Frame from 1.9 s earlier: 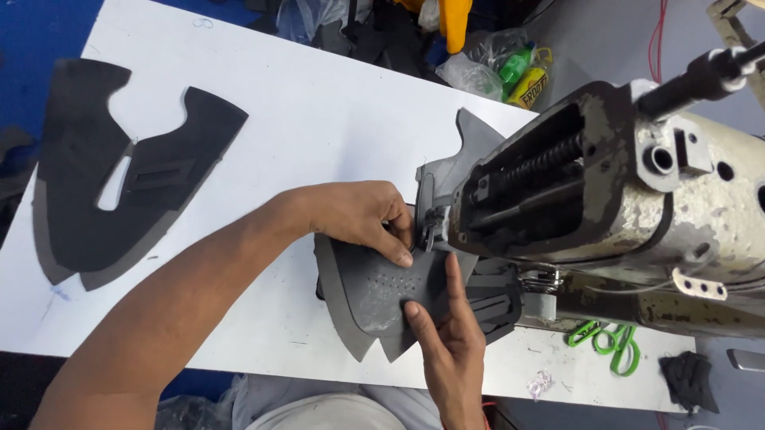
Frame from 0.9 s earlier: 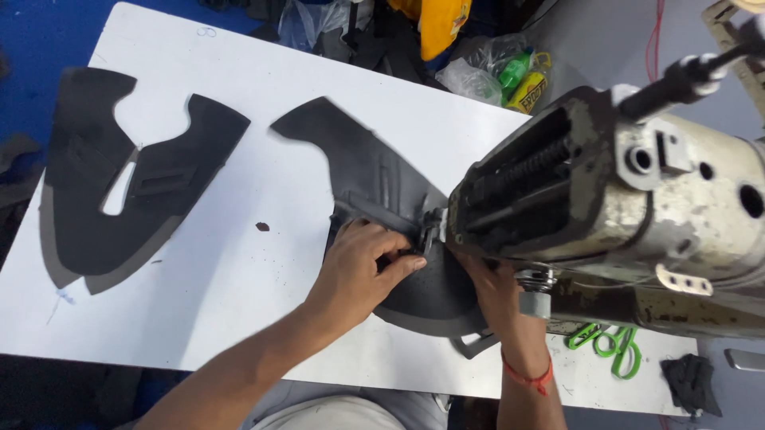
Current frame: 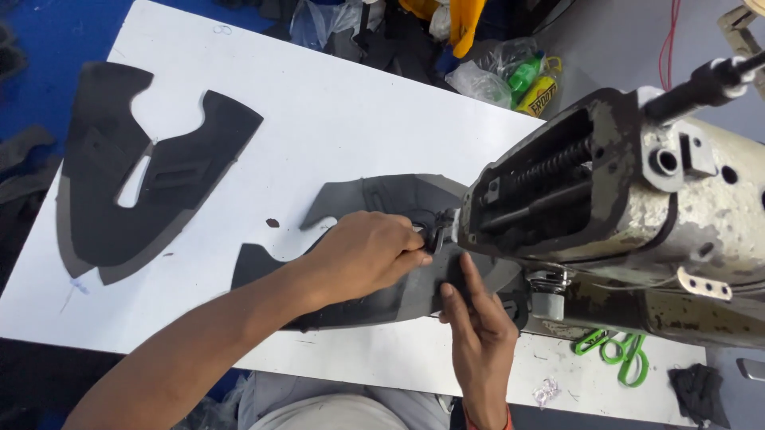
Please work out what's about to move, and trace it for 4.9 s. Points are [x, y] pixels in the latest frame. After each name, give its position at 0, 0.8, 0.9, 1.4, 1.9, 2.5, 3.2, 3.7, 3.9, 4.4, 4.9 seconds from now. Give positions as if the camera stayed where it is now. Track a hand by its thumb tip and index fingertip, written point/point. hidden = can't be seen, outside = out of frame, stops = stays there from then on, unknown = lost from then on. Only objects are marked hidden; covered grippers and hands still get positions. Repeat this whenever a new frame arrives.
black shoe upper with grey edge: [400, 257] [414, 258] [420, 258] [426, 239] [423, 221] [418, 203] [408, 234] stops
black U-shaped trim strip: hidden hidden hidden hidden hidden hidden [507, 332] [507, 332] [507, 332] [429, 367] [421, 366]
left hand: [427, 262]/[401, 262] [424, 271]/[421, 247] [425, 286]/[420, 252] [423, 282]/[431, 236] [426, 254]/[429, 202] [428, 234]/[431, 203] [420, 253]/[418, 263] [432, 389]/[432, 394] [448, 390]/[448, 395] [439, 353]/[455, 339] [151, 160]/[106, 130]
right hand: [446, 293]/[467, 259] [446, 346]/[465, 301] [454, 339]/[471, 298] [474, 298]/[487, 263] [486, 269]/[486, 253] [500, 261]/[489, 240] [482, 360]/[490, 350] [516, 369]/[518, 356] [501, 367]/[508, 347] [443, 401]/[447, 392] [401, 415]/[396, 396]

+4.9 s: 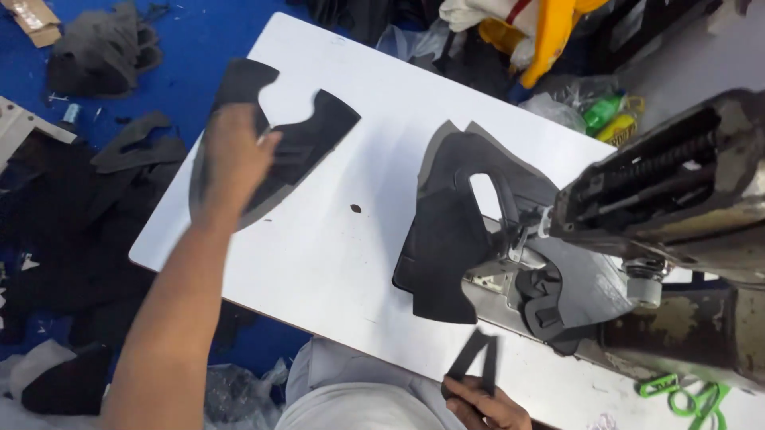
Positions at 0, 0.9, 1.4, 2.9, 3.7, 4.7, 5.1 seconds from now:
black shoe upper with grey edge: [263, 149] [359, 273] [494, 300] [494, 269] [494, 274] [496, 267] [492, 265]
black U-shaped trim strip: [476, 362] [389, 359] [620, 309] [514, 289] [508, 293] [508, 280] [508, 275]
left hand: [278, 135]/[252, 107] [305, 336]/[302, 283] [478, 252]/[494, 233] [484, 312]/[485, 294] [484, 306]/[485, 293] [484, 302]/[489, 289] [486, 305]/[494, 293]
right hand: [452, 405]/[448, 385] [377, 372]/[366, 363] [570, 322]/[592, 298] [503, 323]/[505, 286] [518, 333]/[538, 324] [512, 284]/[525, 279] [506, 280]/[511, 260]

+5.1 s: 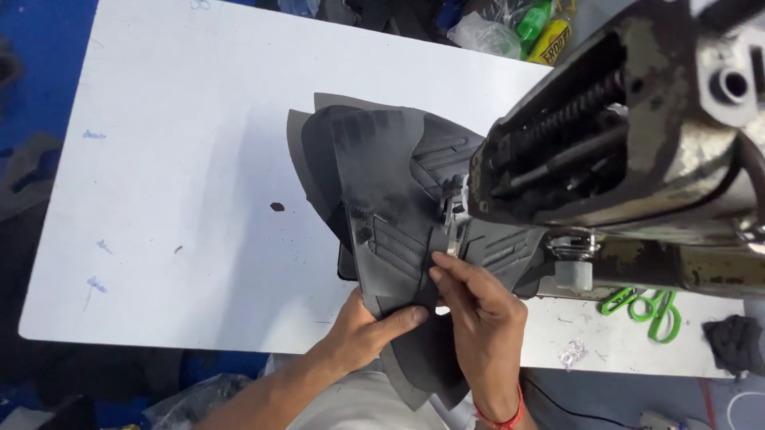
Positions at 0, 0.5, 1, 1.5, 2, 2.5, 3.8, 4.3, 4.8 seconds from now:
black shoe upper with grey edge: [433, 155] [433, 155] [433, 155] [330, 201] outside hidden hidden hidden hidden
black shoe upper with grey edge: [424, 257] [421, 256] [425, 262] [441, 268] [436, 259] [421, 249] [432, 217] [448, 209] [438, 230]
black U-shaped trim strip: [440, 269] [439, 268] [443, 274] [447, 280] [456, 272] [444, 268] [448, 203] [454, 183] hidden
left hand: [421, 313]/[429, 293] [417, 306]/[426, 289] [430, 305]/[436, 280] [428, 299]/[432, 281] [428, 293]/[435, 272] [431, 290]/[434, 275] [439, 246]/[408, 200] [442, 213]/[423, 166] [457, 192]/[480, 180]
right hand: [436, 280]/[437, 255] [435, 266]/[438, 244] [449, 266]/[470, 260] [417, 116]/[417, 99] [508, 71]/[520, 38] [472, 269]/[442, 239] [466, 257]/[471, 238] [467, 244]/[476, 231] [462, 248]/[477, 242]

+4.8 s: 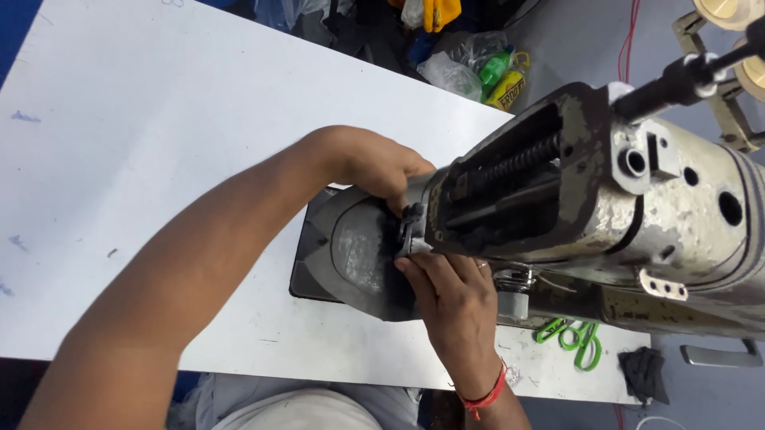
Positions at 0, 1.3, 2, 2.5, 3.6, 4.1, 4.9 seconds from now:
black shoe upper with grey edge: [382, 245] [392, 270] [375, 276] [362, 273] [381, 245] [369, 240] [347, 305]
black U-shaped trim strip: hidden hidden [386, 270] [381, 267] [406, 210] [339, 211] [353, 301]
left hand: [404, 211]/[427, 202] [384, 241]/[384, 217] [395, 268]/[382, 207] [382, 260]/[374, 201] [387, 213]/[380, 154] [315, 286]/[316, 259] [386, 260]/[366, 246]
right hand: [402, 263]/[416, 259] [406, 271]/[405, 242] [398, 278]/[404, 250] [392, 293]/[402, 263] [397, 277]/[406, 250] [465, 309]/[480, 290] [401, 300]/[429, 258]

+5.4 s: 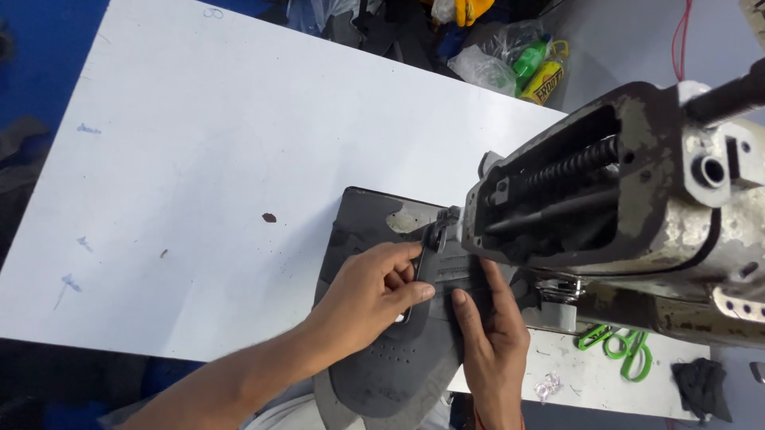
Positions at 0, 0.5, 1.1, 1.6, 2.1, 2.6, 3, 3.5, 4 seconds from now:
black shoe upper with grey edge: [412, 311] [414, 291] [417, 282] [417, 277] [415, 255] [396, 245] [386, 249] [383, 265] [409, 271]
black U-shaped trim strip: [416, 299] [433, 255] [430, 255] [435, 228] [411, 215] [390, 232] [393, 228] [402, 222] [404, 240]
left hand: [431, 291]/[420, 253] [442, 279]/[438, 230] [415, 294]/[369, 284] [416, 274]/[412, 266] [422, 271]/[413, 263] [436, 278]/[425, 273] [422, 278]/[403, 272] [422, 263]/[400, 261] [432, 275]/[424, 265]
right hand: [460, 296]/[484, 258] [475, 264]/[474, 256] [436, 328]/[474, 272] [434, 305]/[473, 263] [458, 271]/[470, 264] [491, 258]/[484, 249] [448, 312]/[475, 268] [451, 283]/[467, 250] [437, 340]/[461, 291]

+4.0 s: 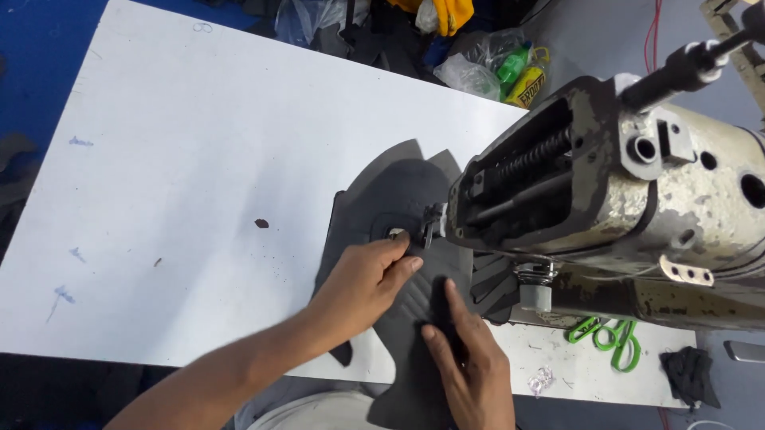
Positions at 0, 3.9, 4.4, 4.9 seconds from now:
black shoe upper with grey edge: [400, 263] [276, 196] [263, 223] [246, 235]
black U-shaped trim strip: [394, 233] [277, 188] [270, 228] [246, 235]
green scissors: [618, 340] [618, 340] [511, 349] [427, 356]
left hand: [422, 265]/[414, 257] [297, 234]/[284, 205] [291, 274]/[279, 241] [275, 283]/[266, 251]

